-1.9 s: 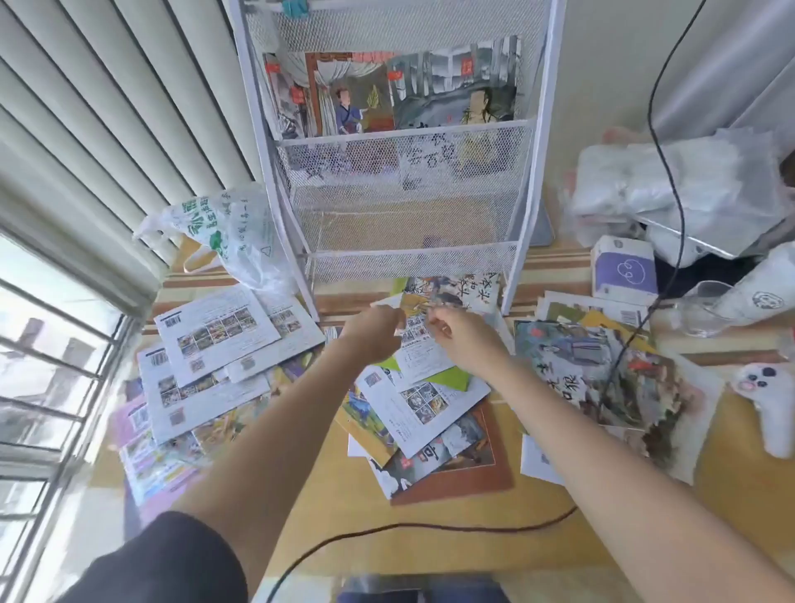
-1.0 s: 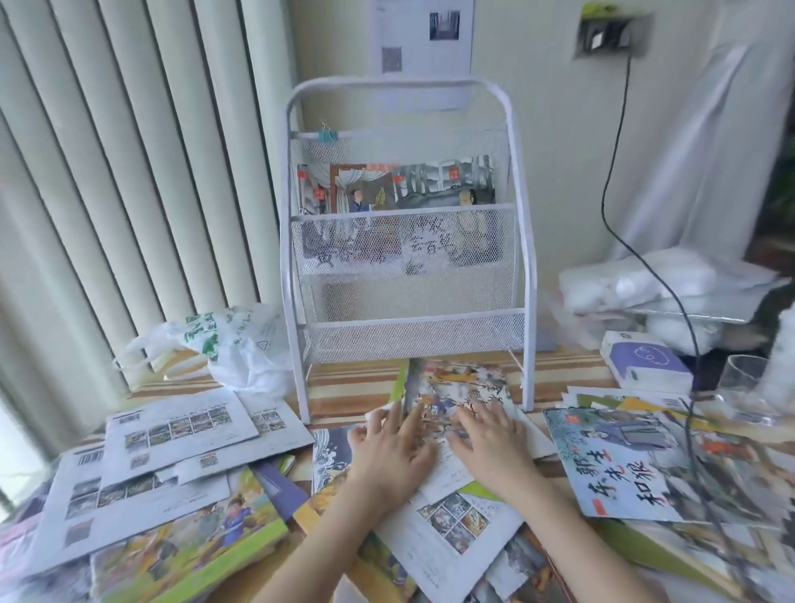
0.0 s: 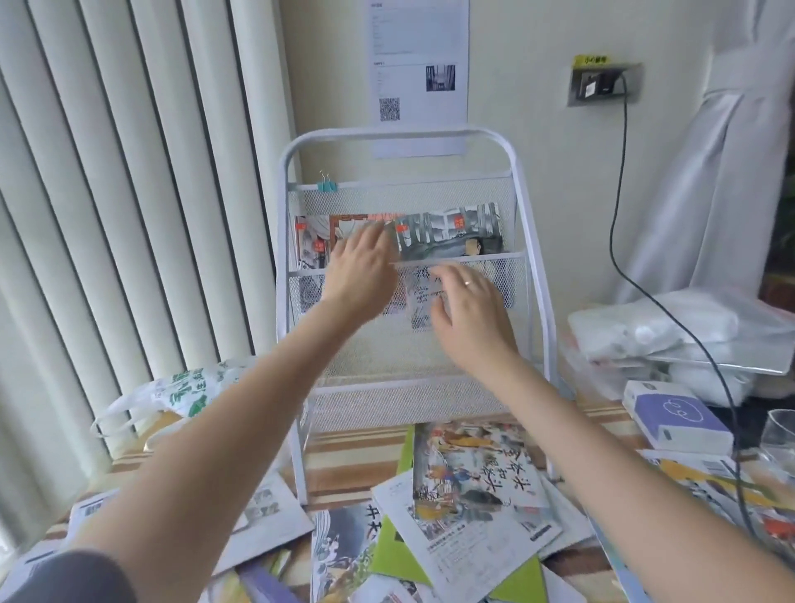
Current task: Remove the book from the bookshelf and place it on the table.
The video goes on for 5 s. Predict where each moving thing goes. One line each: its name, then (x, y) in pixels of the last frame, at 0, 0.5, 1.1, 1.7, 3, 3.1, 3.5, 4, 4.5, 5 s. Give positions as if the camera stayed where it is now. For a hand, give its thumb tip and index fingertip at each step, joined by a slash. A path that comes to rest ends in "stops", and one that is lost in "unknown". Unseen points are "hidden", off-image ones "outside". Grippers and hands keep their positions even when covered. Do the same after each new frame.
grey picture book with herb gatherer (神农尝百草): (452, 255) (456, 268) (410, 272) (425, 250) (422, 520) (412, 522) (347, 549) (355, 570) (359, 593) hidden
brown picture book with robed boy (黄香温席): (352, 267) (360, 275) (330, 275) (341, 238) hidden hidden hidden hidden hidden hidden
golden axe picture book (金斧头和银斧头): (478, 470) (478, 470) (478, 470) (478, 470) (478, 470) (478, 470) (478, 470) (471, 470) (387, 562) (354, 602)
blue Eight Immortals picture book (八仙过海): hidden hidden hidden hidden hidden hidden hidden hidden (450, 486) (472, 476)
left hand: (385, 257)/(388, 219) (371, 240)/(363, 206) (313, 228)/(326, 206) (341, 200)/(330, 190) (406, 537)/(405, 518) (397, 523)/(395, 516) (322, 530)/(283, 489) (330, 545)/(308, 490) (314, 498)/(330, 504) (319, 546)/(302, 475)
right hand: (436, 296)/(432, 271) (421, 235)/(415, 201) (361, 242)/(368, 211) (377, 208)/(396, 186) (351, 489)/(379, 451) (353, 474)/(376, 440) (451, 514)/(469, 464) (472, 487)/(476, 490) (466, 482)/(448, 514) (432, 513)/(469, 466)

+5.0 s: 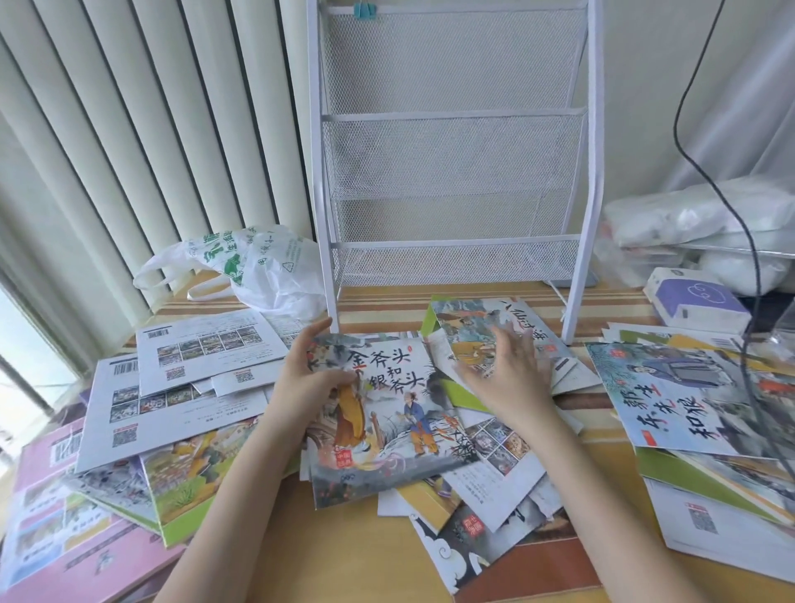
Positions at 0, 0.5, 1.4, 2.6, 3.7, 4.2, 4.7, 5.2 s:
golden axe picture book (金斧头和银斧头): (385, 416) (385, 419) (368, 476) hidden hidden hidden hidden hidden
blue Eight Immortals picture book (八仙过海): (494, 333) (489, 330) (367, 404) hidden hidden (383, 388) (361, 328) hidden
grey picture book with mother and son (岳母刺字): (450, 358) (450, 358) (489, 357) (408, 423) (451, 417) (482, 413) (468, 382) (405, 404)
left hand: (357, 373)/(340, 317) (355, 376)/(348, 340) (322, 368)/(320, 329) (393, 303)/(389, 269) (419, 376)/(411, 380) (382, 348)/(381, 384) (365, 352)/(383, 372) (383, 361)/(380, 365)
right hand: (455, 359)/(491, 327) (494, 329)/(489, 342) (453, 371)/(461, 352) (360, 300)/(371, 290) (474, 349)/(465, 339) (527, 323)/(525, 343) (400, 385)/(379, 394) (392, 388)/(380, 364)

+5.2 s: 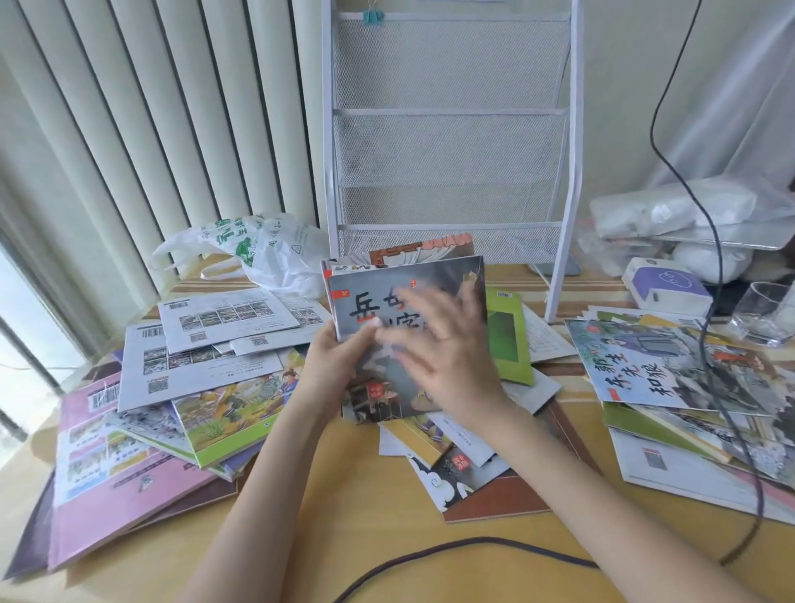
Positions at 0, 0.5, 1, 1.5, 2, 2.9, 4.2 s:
grey picture book with mother and son (岳母刺字): (407, 333) (413, 330) (354, 344) (349, 363) (352, 366) (357, 366) (361, 364)
green ladybug book: (499, 336) (499, 336) (499, 336) (499, 336) (488, 325) (481, 325) (481, 325)
phoenix picture book (百鸟朝凤): hidden hidden (536, 406) (536, 406) (493, 385) (508, 407) (527, 327)
left hand: (386, 323)/(383, 325) (397, 331)/(392, 325) (335, 327)/(298, 325) (325, 347)/(295, 341) (331, 350)/(302, 343) (335, 349)/(306, 343) (338, 349)/(312, 337)
right hand: (393, 346)/(384, 324) (452, 344)/(453, 301) (460, 474)/(444, 380) (459, 471)/(457, 381) (452, 388)/(478, 336) (479, 394)/(494, 375) (596, 263)/(593, 268)

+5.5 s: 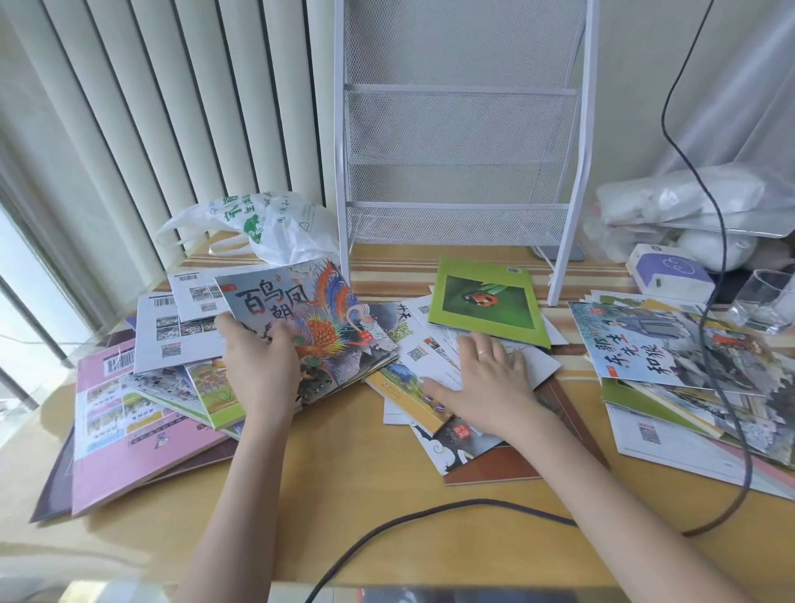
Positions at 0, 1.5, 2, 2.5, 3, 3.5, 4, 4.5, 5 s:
phoenix picture book (百鸟朝凤): (308, 333) (313, 321) (327, 291) (358, 258) hidden hidden hidden hidden hidden
monkey picture book (猴子捞月): (466, 367) (453, 291) (514, 246) (569, 207) (529, 255) (488, 280) (426, 312) (422, 311) (472, 303)
straw boats picture book (草船借箭): (422, 354) hidden (426, 250) (450, 238) (436, 280) (400, 293) hidden hidden hidden
left hand: (283, 321)/(253, 321) (288, 313)/(258, 309) (305, 278)/(280, 271) (342, 247)/(318, 232) (428, 252)/(423, 259) (393, 266)/(398, 239) (410, 293)/(389, 266) (410, 295)/(396, 288) (450, 275)/(425, 251)
right hand: (421, 377)/(460, 334) (490, 298)/(462, 296) (533, 208)/(527, 211) (583, 165)/(569, 148) (536, 205)/(522, 189) (476, 242)/(461, 202) (482, 240)/(495, 210) (485, 248)/(473, 248) (554, 240)/(511, 240)

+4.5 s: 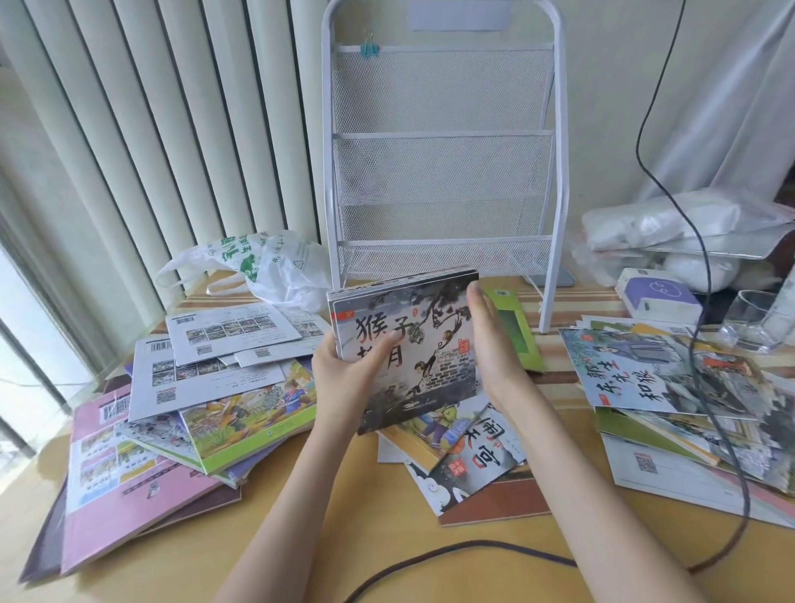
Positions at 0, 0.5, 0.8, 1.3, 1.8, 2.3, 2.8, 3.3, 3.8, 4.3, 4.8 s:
monkey picture book (猴子捞月): (407, 352) (480, 342) (466, 335) (456, 333) (524, 328) (548, 333) (544, 332) (544, 328) (526, 336) (520, 345) (522, 347)
yellow-edged idiom book (成语接龙): (431, 433) (431, 433) (431, 433) (431, 433) (431, 433) (446, 401) (435, 368) (449, 365) (427, 370) (427, 370) hidden
Pangu giant picture book (盘古开天辟地): (400, 344) (400, 344) (400, 344) (400, 344) (400, 344) (400, 344) (400, 344) (400, 344) (400, 344) (405, 348) (414, 335)
Monkey King picture book (大闹天宫): (472, 458) (472, 458) (472, 458) (472, 458) (472, 458) (472, 458) (472, 458) (472, 458) (472, 458) (472, 458) (472, 419)
white-backed picture book (孔融让梨): hidden hidden hidden hidden hidden hidden (430, 442) (430, 442) (430, 442) (430, 442) (464, 458)
left hand: (399, 333)/(384, 326) (436, 313)/(411, 290) (430, 330)/(414, 324) (421, 350)/(413, 338) (444, 441)/(435, 359) (430, 454)/(431, 400) (422, 387)/(419, 376) (458, 367)/(454, 361) (405, 355)/(416, 350) (388, 356)/(372, 359) (428, 374)/(421, 357)
right hand: (469, 284)/(460, 282) (533, 276)/(494, 275) (498, 316)/(497, 302) (483, 340)/(478, 352) (558, 319)/(562, 319) (583, 326)/(590, 342) (576, 326)/(581, 341) (577, 323)/(586, 351) (561, 332)/(571, 343) (553, 339)/(568, 353) (552, 338)/(566, 351)

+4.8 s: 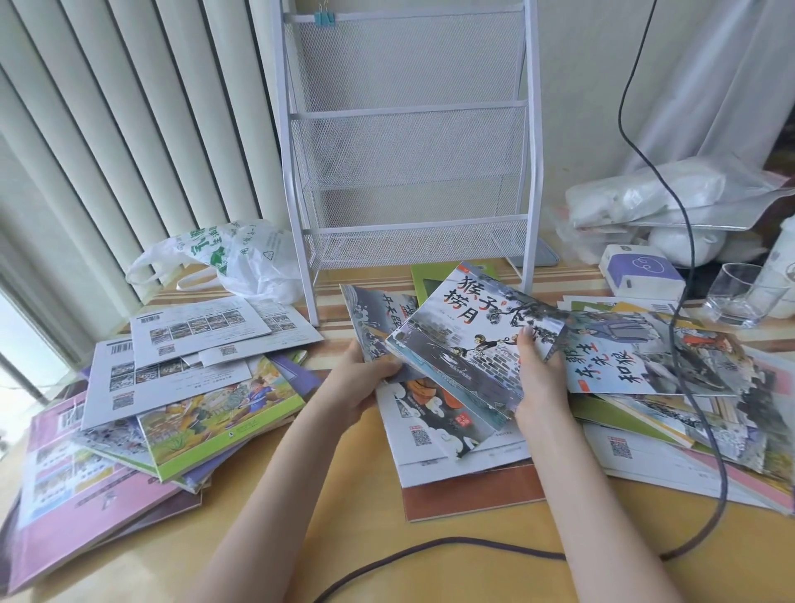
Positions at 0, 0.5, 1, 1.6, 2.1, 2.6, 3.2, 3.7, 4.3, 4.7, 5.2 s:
monkey picture book (猴子捞月): (478, 338) (460, 361) (457, 418) (457, 418) (457, 418) (457, 418) (457, 418) hidden hidden hidden hidden
Pangu giant picture book (盘古开天辟地): (379, 326) (303, 270) (335, 259) (362, 290) (377, 294) (407, 312) (469, 332) (449, 403) stops
Monkey King picture book (大闹天宫): (441, 410) (317, 374) (370, 358) (417, 368) (429, 372) (449, 375) (466, 378) hidden hidden hidden hidden
white-backed picture book (孔融让梨): (435, 450) (299, 424) (355, 412) (395, 425) (402, 424) (418, 421) (332, 349) (279, 326) (418, 343) (433, 362) (444, 340)
left hand: (400, 365)/(393, 347) (282, 292)/(276, 277) (312, 297)/(301, 281) (375, 344)/(341, 321) (350, 320)/(346, 302) (396, 366)/(366, 322) (267, 322)/(233, 309) (217, 328)/(193, 316) (423, 367)/(450, 349) (423, 391)/(463, 355) (406, 377)/(410, 318)
right hand: (526, 322)/(543, 334) (500, 330)/(517, 336) (476, 328)/(471, 338) (440, 328)/(457, 334) (454, 328)/(458, 318) (454, 319)/(462, 300) (511, 338)/(532, 333) (479, 339)/(491, 300) (508, 309)/(487, 318) (496, 340)/(477, 341) (491, 341)/(493, 314)

